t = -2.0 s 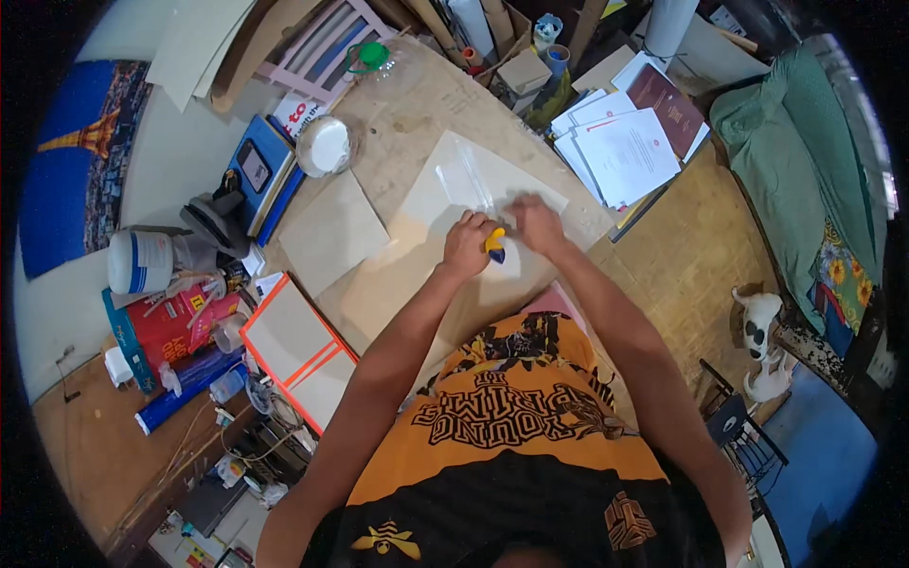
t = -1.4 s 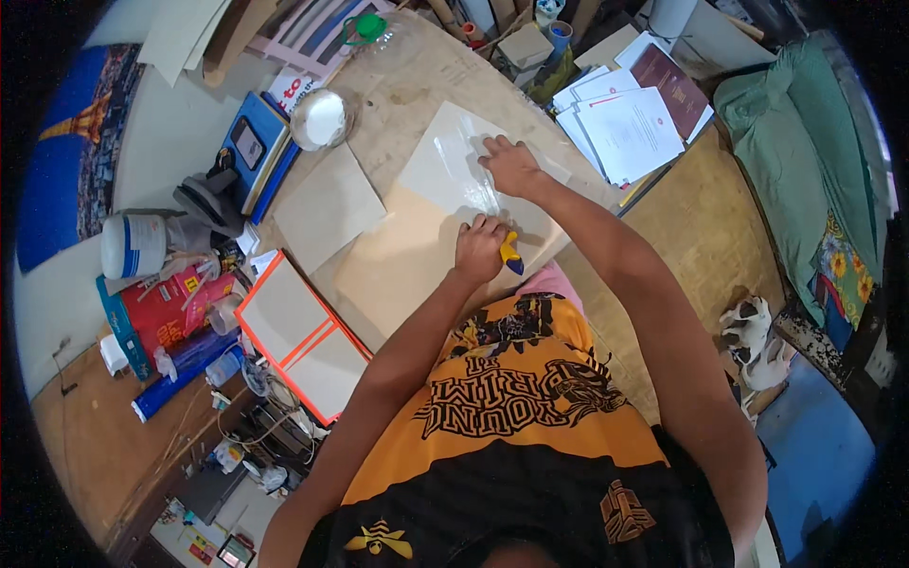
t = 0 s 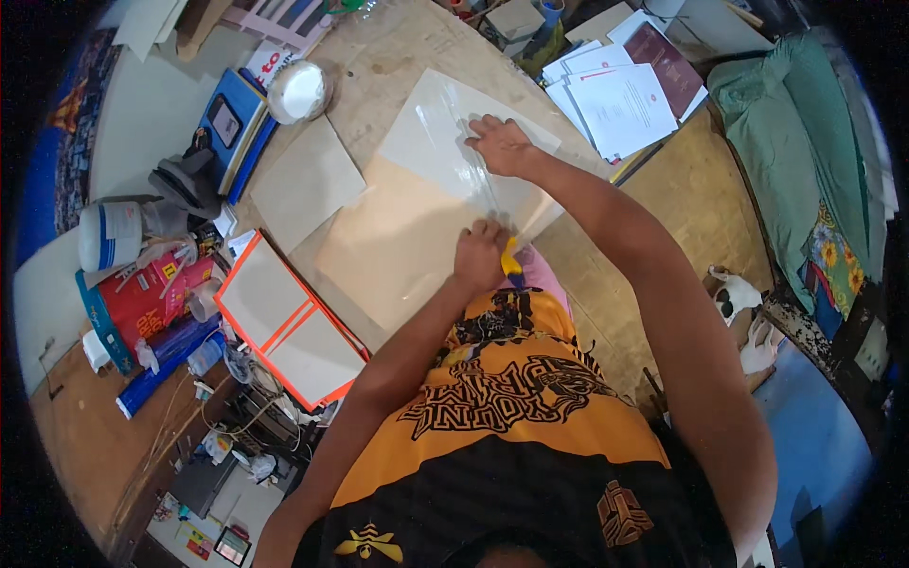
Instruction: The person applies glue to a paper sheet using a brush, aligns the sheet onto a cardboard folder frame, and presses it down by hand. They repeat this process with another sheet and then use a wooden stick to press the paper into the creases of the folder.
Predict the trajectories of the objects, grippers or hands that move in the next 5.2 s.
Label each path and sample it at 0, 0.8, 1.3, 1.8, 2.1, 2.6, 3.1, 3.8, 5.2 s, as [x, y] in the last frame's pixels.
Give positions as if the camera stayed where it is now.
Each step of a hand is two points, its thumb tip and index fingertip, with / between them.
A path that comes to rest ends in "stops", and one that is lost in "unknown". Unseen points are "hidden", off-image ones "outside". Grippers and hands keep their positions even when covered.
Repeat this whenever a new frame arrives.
yellow and blue glue brush: [510, 261] [469, 178] [465, 176] [385, 118] [377, 254] [386, 268] [391, 271] [395, 288] [384, 278]
grey cardboard sheet: [454, 143] [454, 143] [454, 143] [454, 143] [454, 143] [454, 143] [454, 143] [454, 143] [453, 179]
thin grey cardboard strip: [466, 138] [466, 138] [466, 138] [473, 136] [462, 132] [454, 134] [421, 146] [278, 193] [297, 193]
left hand: [502, 253]/[506, 234] [483, 188]/[474, 180] [483, 181]/[472, 172] [413, 115]/[405, 105] [394, 242]/[390, 232] [393, 257]/[392, 249] [396, 260]/[395, 252] [398, 278]/[395, 271] [377, 270]/[382, 259]
right hand: [487, 152]/[479, 146] [484, 154]/[471, 143] [500, 229]/[503, 218] [493, 208]/[496, 204] [493, 192]/[496, 187] [497, 183]/[508, 174] [474, 175]/[484, 167] [341, 168]/[342, 164] [505, 109]/[502, 115]

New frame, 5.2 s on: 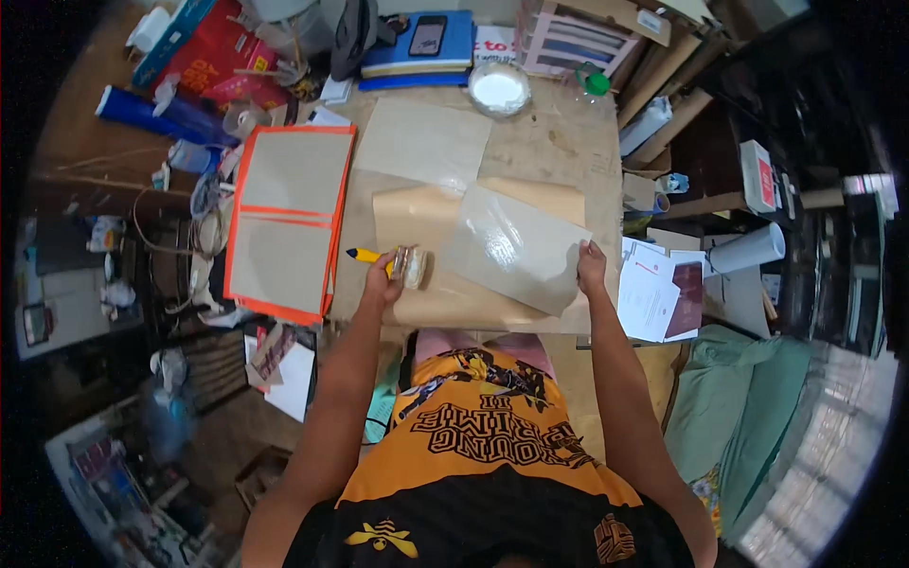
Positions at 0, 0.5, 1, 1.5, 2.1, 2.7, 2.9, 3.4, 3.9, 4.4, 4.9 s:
yellow and blue glue brush: [391, 263] [466, 286] [495, 312] [428, 251] [428, 220] [368, 265] [423, 311] [484, 282] [406, 229] [469, 198] [481, 284]
grey cardboard sheet: [514, 248] [501, 265] [498, 268] [498, 269] [506, 262] [497, 264] [493, 240] [504, 215] [482, 229] [490, 258] [492, 257]
left hand: [392, 252]/[403, 249] [485, 280]/[479, 276] [494, 310]/[491, 300] [442, 262]/[433, 257] [451, 228]/[440, 224] [380, 268]/[369, 258] [424, 315]/[420, 300] [507, 285]/[502, 279] [415, 246]/[407, 234] [454, 200]/[450, 197] [498, 280]/[492, 278]
right hand: [582, 238]/[575, 240] [548, 265]/[551, 260] [550, 262]/[555, 251] [544, 269]/[552, 262] [549, 267]/[554, 260] [549, 261]/[549, 257] [550, 252]/[550, 250] [556, 242]/[551, 246] [563, 255]/[547, 247] [549, 271]/[548, 272] [553, 270]/[558, 271]

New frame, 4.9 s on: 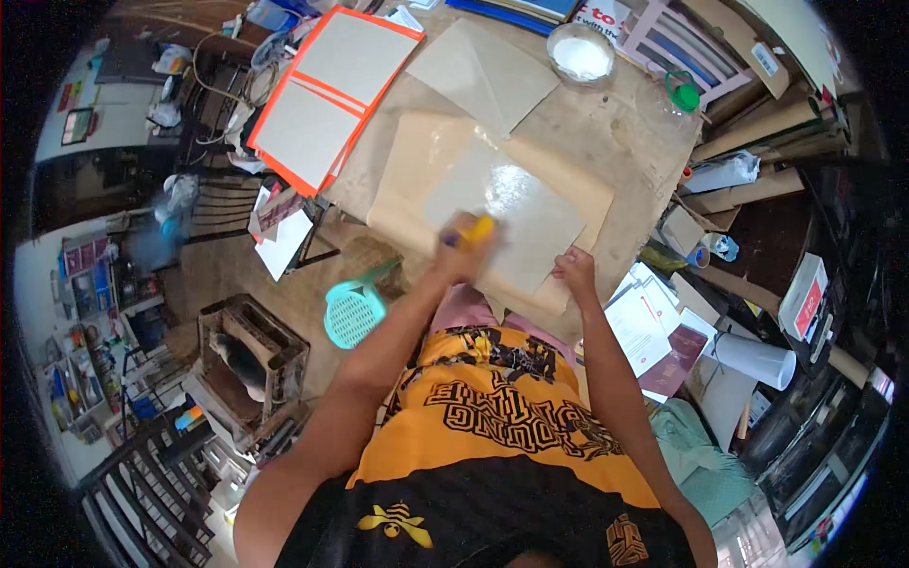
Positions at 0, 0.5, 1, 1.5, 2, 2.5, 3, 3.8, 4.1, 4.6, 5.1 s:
yellow and blue glue brush: [474, 231] [503, 262] [496, 265] [469, 217] [441, 137] [480, 188] [473, 264] [481, 196] [477, 164] [451, 209] [486, 236]
grey cardboard sheet: [504, 213] [508, 220] [505, 218] [510, 222] [504, 226] [511, 231] [502, 218] [506, 222] [507, 229] [499, 219] [498, 217]
left hand: [493, 236]/[489, 232] [501, 257]/[501, 244] [496, 264]/[503, 249] [472, 220]/[477, 204] [451, 142]/[444, 128] [484, 184]/[482, 173] [475, 257]/[477, 243] [488, 200]/[485, 186] [481, 170]/[478, 165] [453, 212]/[460, 185] [484, 231]/[482, 220]

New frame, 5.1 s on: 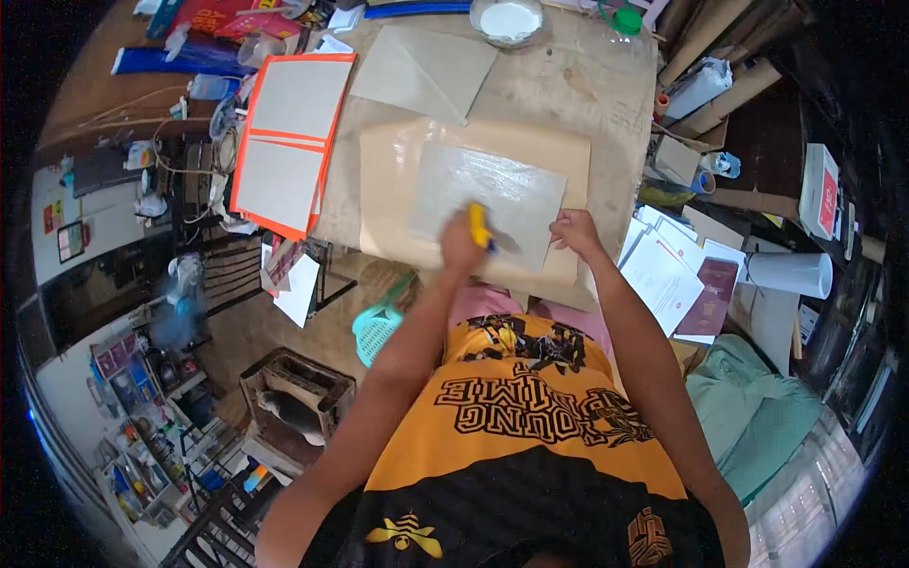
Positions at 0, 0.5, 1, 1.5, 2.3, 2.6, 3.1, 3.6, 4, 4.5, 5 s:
yellow and blue glue brush: [479, 226] [444, 234] [547, 165] [522, 0] [485, 14] stops
grey cardboard sheet: [487, 203] [484, 203] [484, 212] [483, 210] [486, 208] [472, 192] [421, 184] [448, 194] stops
large tan paper sheet: [398, 196] [398, 196] [398, 196] [398, 196] [398, 196] [398, 196] [468, 211] [483, 206] [486, 218] stops
left hand: [477, 221]/[471, 211] [455, 231]/[452, 225] [546, 179]/[544, 162] [499, 4]/outside [461, 263]/[462, 252] [437, 223]/[440, 212] [370, 179]/[372, 178] [403, 187]/[404, 186] stops
right hand: [550, 223]/[551, 224] [547, 223]/[549, 224] [546, 230]/[549, 231] [546, 237]/[553, 239] [555, 219]/[558, 223] [554, 205]/[536, 200] [497, 250]/[510, 203] [525, 240]/[541, 216] [498, 168]/[508, 138] [495, 162]/[505, 130] [497, 158]/[511, 130]

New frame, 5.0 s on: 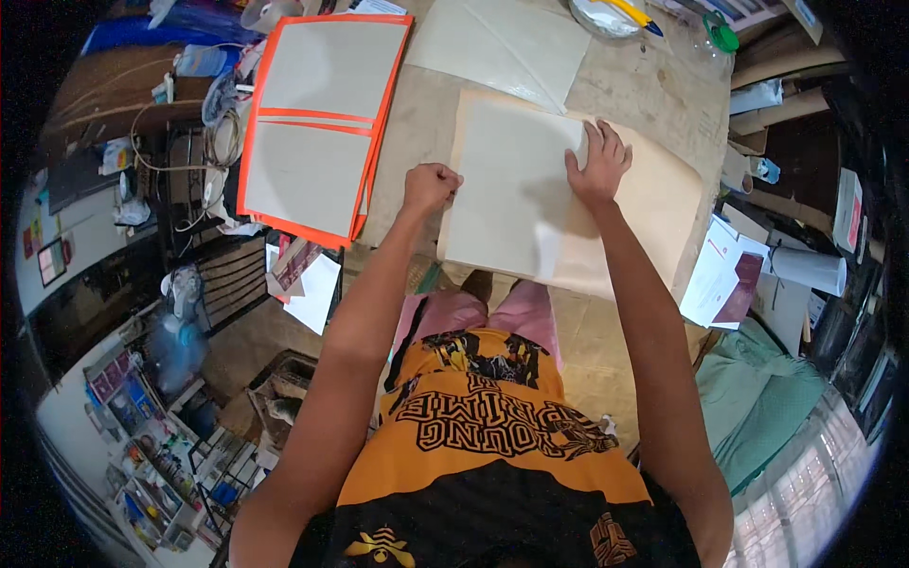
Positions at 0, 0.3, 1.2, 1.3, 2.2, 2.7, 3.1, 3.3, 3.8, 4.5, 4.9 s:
grey cardboard sheet: [511, 186] [512, 185] [517, 185] [520, 185] [521, 191] [518, 189] [520, 187] [519, 185] [488, 181] stops
left hand: [459, 180]/[454, 185] [457, 178]/[455, 181] [465, 173]/[455, 178] [466, 174]/[458, 179] [468, 175]/[459, 180] [468, 175]/[458, 179] [470, 174]/[459, 177] [468, 179]/[457, 176] [485, 235]/[470, 201] [480, 234]/[466, 196] [509, 222]/[485, 174]
right hand: [572, 153]/[591, 124] [570, 151]/[587, 122] [575, 149]/[590, 122] [578, 150]/[594, 123] [578, 150]/[595, 121] [576, 151]/[592, 123] [578, 150]/[594, 121] [576, 152]/[592, 123] [574, 158]/[590, 127] [570, 159]/[587, 133] [567, 173]/[581, 144]

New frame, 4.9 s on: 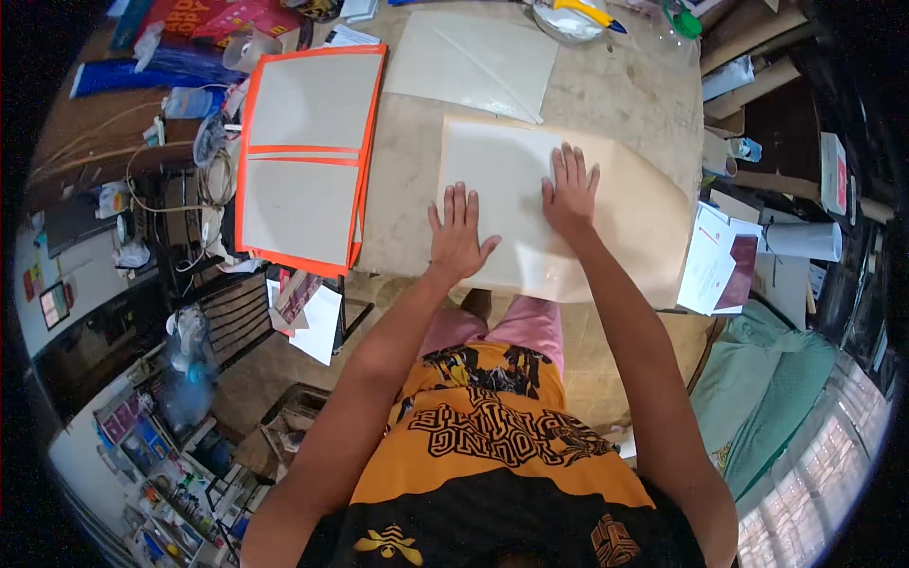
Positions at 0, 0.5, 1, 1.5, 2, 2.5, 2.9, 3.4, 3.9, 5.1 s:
thin grey cardboard strip: [484, 71] [493, 60] [483, 104] [542, 200] [546, 188] [543, 199] [540, 197] [537, 197] [535, 204] [545, 219]
left hand: [497, 236]/[469, 193] [469, 158]/[461, 151] [512, 190]/[511, 188] [521, 267]/[517, 266] [530, 253]/[526, 252] [529, 262]/[524, 261] [525, 263]/[523, 261] [530, 265]/[526, 263] [532, 267]/[524, 272] [174, 24]/[173, 16]
right hand: [548, 181]/[558, 151] [532, 133]/[541, 124] [528, 204]/[524, 204] [566, 186]/[564, 160] [562, 153]/[557, 126] [541, 172]/[538, 139] [539, 175]/[530, 148] [545, 175]/[534, 148] [545, 175]/[534, 149] [557, 193]/[546, 167]

